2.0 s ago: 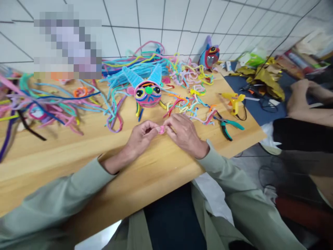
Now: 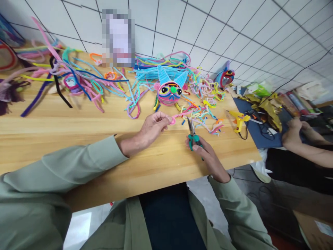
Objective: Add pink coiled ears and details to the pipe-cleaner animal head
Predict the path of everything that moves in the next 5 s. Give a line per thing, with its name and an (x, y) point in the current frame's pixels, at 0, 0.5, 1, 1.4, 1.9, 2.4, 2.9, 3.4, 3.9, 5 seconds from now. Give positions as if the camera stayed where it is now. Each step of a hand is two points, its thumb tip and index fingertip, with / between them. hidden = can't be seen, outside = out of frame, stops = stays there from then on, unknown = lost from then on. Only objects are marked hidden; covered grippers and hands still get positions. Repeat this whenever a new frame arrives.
pink pipe-cleaner coil: (173, 121) (174, 119) (176, 127) (177, 128) (178, 129) (177, 129) (178, 131) (176, 127) (176, 126) (174, 121)
teal-handled pliers: (193, 138) (187, 137) (186, 131) (185, 132) (186, 132) (185, 133) (186, 133) (197, 133) (194, 136) (204, 129)
short pink pipe-cleaner offcut: hidden hidden hidden hidden hidden hidden hidden (185, 119) (185, 119) (206, 105)
left hand: (172, 120)/(170, 123) (174, 118)/(169, 122) (177, 125)/(173, 129) (177, 127)/(173, 130) (177, 129)/(174, 131) (176, 129)/(173, 132) (178, 130)/(174, 132) (177, 125)/(174, 128) (176, 125)/(173, 127) (175, 119)/(171, 123)
right hand: (191, 144)/(187, 141) (185, 143)/(182, 142) (183, 139)/(180, 138) (182, 139)/(180, 139) (182, 139)/(181, 139) (181, 139)/(180, 139) (182, 140)/(182, 141) (194, 141)/(191, 139) (192, 133)/(193, 122) (204, 108)/(207, 107)

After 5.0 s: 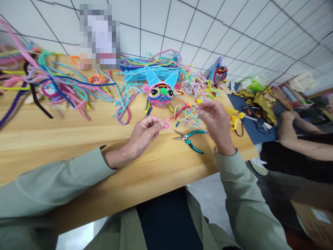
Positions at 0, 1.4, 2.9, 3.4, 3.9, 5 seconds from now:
pink pipe-cleaner coil: (166, 125) (165, 125) (163, 118) (164, 122) (165, 127) (167, 130)
short pink pipe-cleaner offcut: (198, 106) (212, 108) stops
left hand: (166, 123)/(162, 127) (167, 123)/(161, 127) (165, 120)/(161, 123) (165, 121)/(162, 123) (164, 128)/(163, 129) (165, 131)/(163, 132)
right hand: (197, 109)/(200, 107) (170, 125)/(163, 124) (163, 118)/(164, 118) (164, 122)/(162, 122) (167, 125)/(163, 128) (167, 127)/(163, 128)

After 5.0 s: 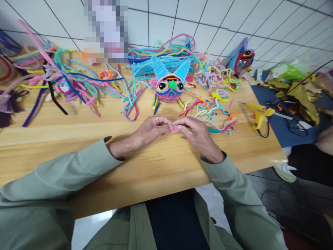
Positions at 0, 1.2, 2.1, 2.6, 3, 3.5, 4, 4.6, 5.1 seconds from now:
left hand: (173, 130)/(172, 131) (178, 126)/(174, 128) (176, 127)/(173, 131) (175, 127)/(172, 131) (174, 126)/(171, 130) (177, 125)/(172, 129) stops
right hand: (175, 126)/(171, 127) (176, 121)/(176, 121) (176, 125)/(173, 124) (174, 127)/(172, 126) (173, 125)/(172, 124) (176, 124)/(173, 126) (174, 125)/(174, 126) (176, 122)/(174, 121) (177, 125)/(174, 125)

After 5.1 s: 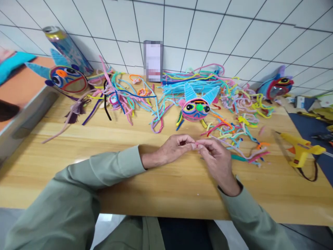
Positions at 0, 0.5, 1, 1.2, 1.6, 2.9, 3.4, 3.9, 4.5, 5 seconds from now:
left hand: (202, 147)/(195, 150) (200, 144)/(196, 149) (201, 145)/(195, 150) (200, 146)/(194, 151) (199, 145)/(194, 150) (196, 146)/(194, 148) (197, 148)/(197, 139) (199, 144)/(193, 146) (199, 145)/(196, 146) (198, 146)/(193, 148)

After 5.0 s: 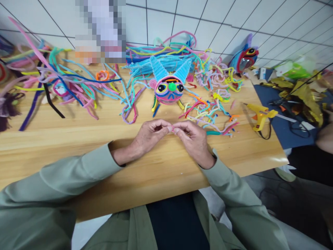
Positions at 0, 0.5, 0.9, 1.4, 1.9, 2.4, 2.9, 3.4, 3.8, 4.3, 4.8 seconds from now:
yellow hot glue gun: (262, 114) (262, 114) (262, 114) (262, 114) (262, 115) (292, 101) (208, 119) (204, 121) stops
left hand: (175, 129)/(172, 131) (177, 128)/(170, 133) (175, 128)/(169, 133) (174, 131)/(169, 134) (175, 130)/(170, 133) (177, 126)/(169, 129) (172, 123)/(169, 127) stops
right hand: (173, 128)/(171, 129) (173, 126)/(173, 127) (172, 128)/(174, 123) (192, 134)/(191, 129) (255, 124)/(261, 122) (266, 112)/(268, 109) (206, 126)/(202, 131) (201, 129)/(205, 137) (200, 130)/(206, 138) stops

